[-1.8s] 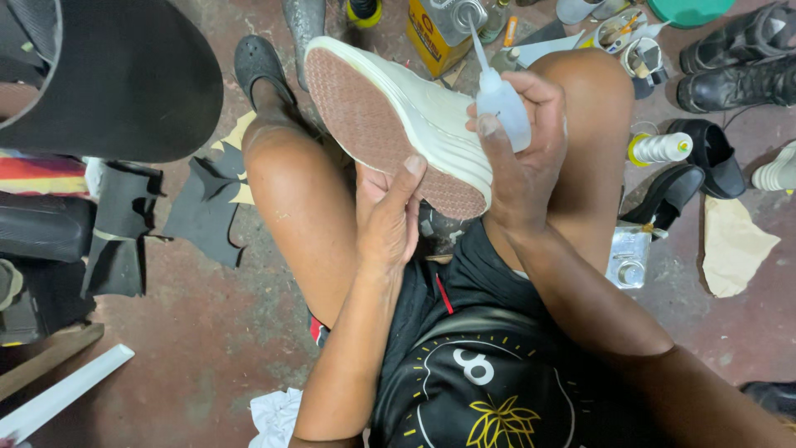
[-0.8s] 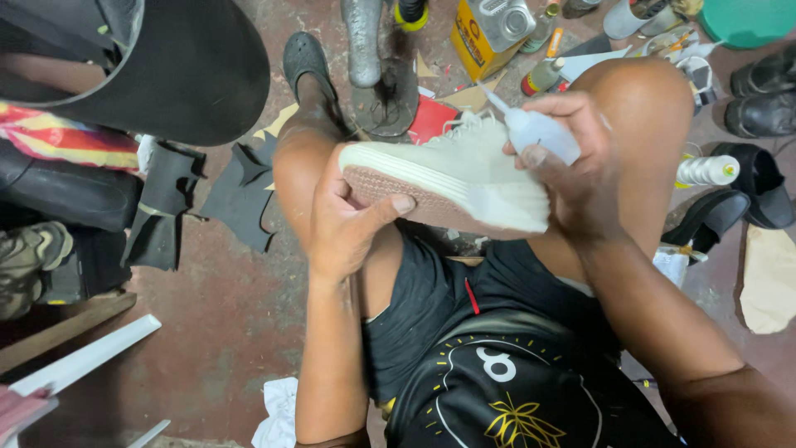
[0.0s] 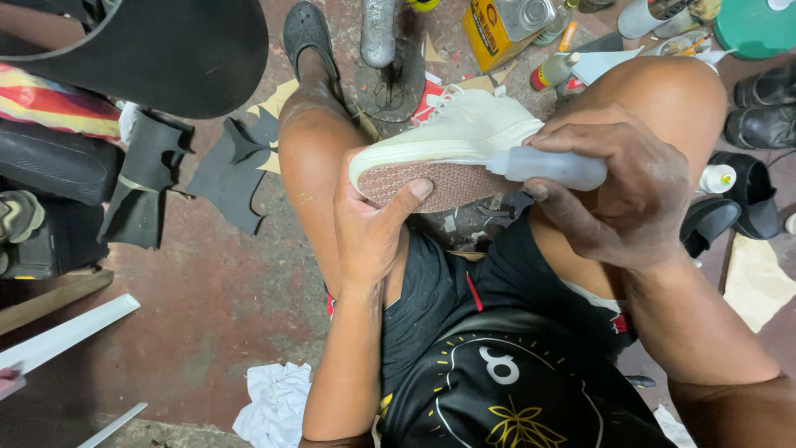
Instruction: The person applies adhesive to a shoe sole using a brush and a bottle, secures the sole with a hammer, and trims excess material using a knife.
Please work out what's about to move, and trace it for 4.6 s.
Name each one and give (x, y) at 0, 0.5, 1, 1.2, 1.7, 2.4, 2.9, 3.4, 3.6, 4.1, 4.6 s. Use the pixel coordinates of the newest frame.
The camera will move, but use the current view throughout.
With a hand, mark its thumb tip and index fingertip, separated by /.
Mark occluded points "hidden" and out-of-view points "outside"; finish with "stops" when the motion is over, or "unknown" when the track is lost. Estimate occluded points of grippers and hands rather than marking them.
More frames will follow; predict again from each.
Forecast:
white sneaker with brown sole: (448, 152) (446, 153) (445, 154) (443, 155) (444, 158) (436, 158) (437, 157) (432, 156) (434, 156) (433, 167) (438, 175)
translucent glue bottle with nozzle: (550, 168) (542, 171) (543, 170) (548, 169) (565, 170) (524, 171) (501, 174) (515, 173) (524, 171) (517, 164) (506, 169)
left hand: (425, 185)/(395, 155) (422, 187)/(393, 159) (416, 186)/(390, 158) (412, 185)/(386, 156) (396, 187)/(377, 148) (423, 187)/(391, 161) (432, 190)/(398, 162) (426, 188)/(391, 161) (424, 188)/(390, 160) (445, 191)/(409, 162) (450, 193)/(419, 163)
right hand: (528, 175)/(554, 138) (522, 176)/(546, 142) (521, 179)/(542, 145) (525, 176)/(547, 146) (536, 173)/(569, 139) (501, 178)/(523, 145) (479, 187)/(496, 152) (493, 180)/(511, 151) (508, 180)/(522, 149) (492, 175)/(509, 141) (483, 179)/(493, 149)

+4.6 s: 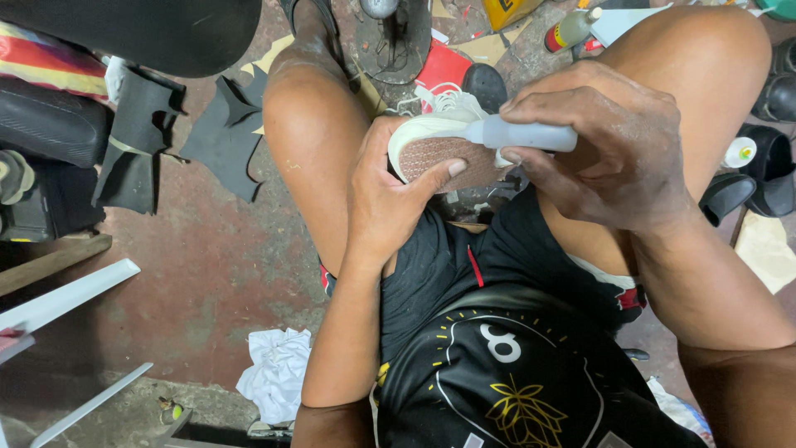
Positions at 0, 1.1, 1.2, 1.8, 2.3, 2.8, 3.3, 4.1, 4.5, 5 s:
white sneaker with brown sole: (445, 143) (451, 143) (453, 145) (465, 152) (474, 152) (447, 150) (425, 157) (406, 174) (402, 178) (386, 153)
translucent glue bottle with nozzle: (524, 134) (557, 108) (571, 89) (522, 94) (524, 112) (492, 100) (465, 107) (446, 86) (435, 93) (443, 80)
left hand: (459, 163)/(425, 129) (456, 161)/(423, 130) (451, 158)/(420, 129) (445, 125)/(424, 100) (450, 112)/(438, 68) (417, 90)/(406, 79) (380, 77)/(379, 79) (393, 153)/(379, 100) (411, 163)/(372, 105) (390, 152)/(328, 115)
right hand: (498, 145)/(511, 111) (528, 123)/(549, 86) (547, 111)/(584, 69) (492, 134)/(504, 57) (477, 148)/(505, 79) (449, 135)/(470, 91) (437, 139)/(442, 96) (423, 110)/(427, 63) (407, 128)/(411, 84) (417, 123)/(420, 75)

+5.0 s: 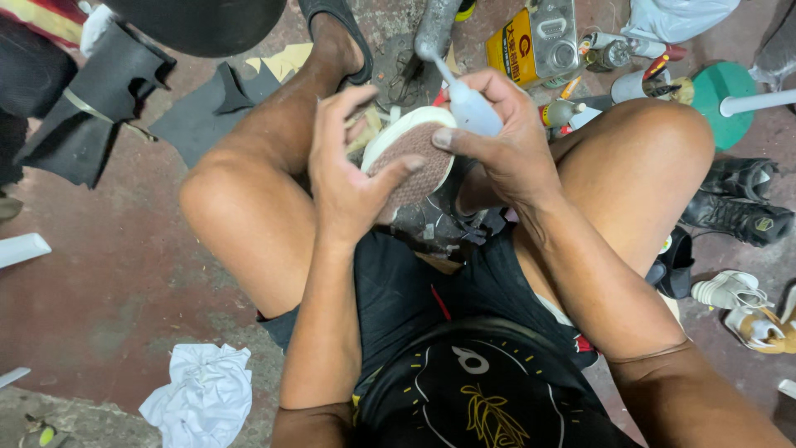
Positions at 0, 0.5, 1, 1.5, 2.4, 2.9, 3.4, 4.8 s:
white sneaker with brown sole: (405, 157) (421, 92) (352, 91) (341, 86) (359, 89) (356, 88) (355, 86) (360, 77)
translucent glue bottle with nozzle: (474, 109) (548, 75) (551, 99) (525, 109) (535, 104) (535, 117) (533, 121) (544, 123)
left hand: (413, 156)/(365, 104) (399, 124)/(428, 95) (375, 120)/(355, 84) (388, 118)/(332, 80) (405, 131)/(353, 91) (407, 134)/(348, 90) (409, 135)/(347, 87) (412, 136)/(354, 90)
right hand: (439, 140)/(454, 99) (512, 95)/(537, 51) (540, 100)/(555, 77) (498, 120)/(528, 91) (521, 114)/(528, 85) (514, 127)/(530, 103) (507, 127)/(527, 98) (518, 126)/(538, 101)

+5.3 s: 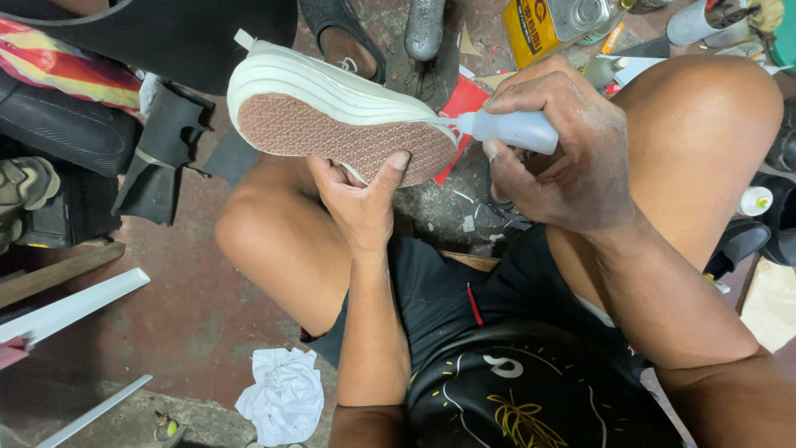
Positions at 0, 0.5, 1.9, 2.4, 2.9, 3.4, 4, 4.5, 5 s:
white sneaker with brown sole: (338, 113) (338, 110) (332, 117) (331, 121) (334, 128) (332, 125) (336, 126) (337, 123) (357, 121)
translucent glue bottle with nozzle: (511, 129) (510, 126) (496, 130) (494, 132) (492, 126) (483, 128) (477, 137) (472, 140) (497, 82)
left hand: (401, 158)/(339, 123) (397, 154)/(338, 120) (362, 148)/(332, 110) (338, 144)/(330, 110) (323, 143)/(335, 115) (320, 141)/(334, 116) (315, 142)/(326, 115) (319, 143)/(333, 115) (333, 141)/(353, 113)
right hand: (487, 137)/(498, 110) (489, 135)/(501, 108) (474, 142)/(486, 110) (473, 143)/(485, 114) (468, 136)/(484, 106) (464, 138)/(477, 112) (459, 146)/(469, 119) (455, 143)/(464, 118) (480, 96)/(497, 48)

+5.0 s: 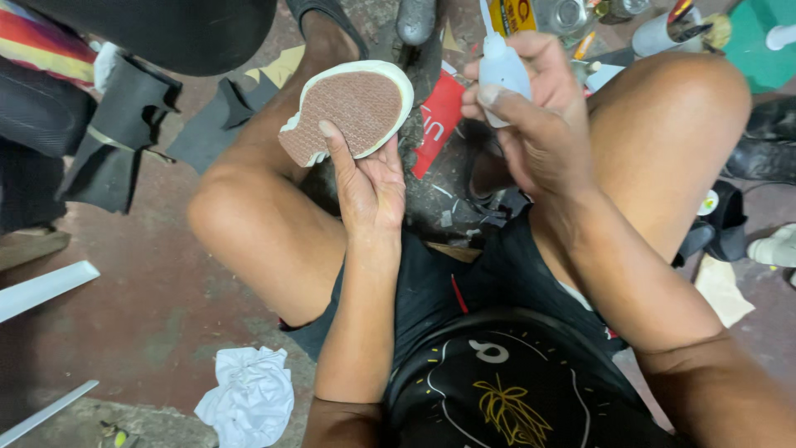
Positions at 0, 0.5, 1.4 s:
white sneaker with brown sole: (348, 112) (386, 114) (421, 160)
translucent glue bottle with nozzle: (502, 80) (476, 78) (470, 97)
left hand: (324, 131)/(344, 104) (373, 139)/(421, 118) (409, 118)/(415, 110)
right hand: (486, 92)/(503, 45) (427, 97)/(454, 26) (432, 143)/(446, 79)

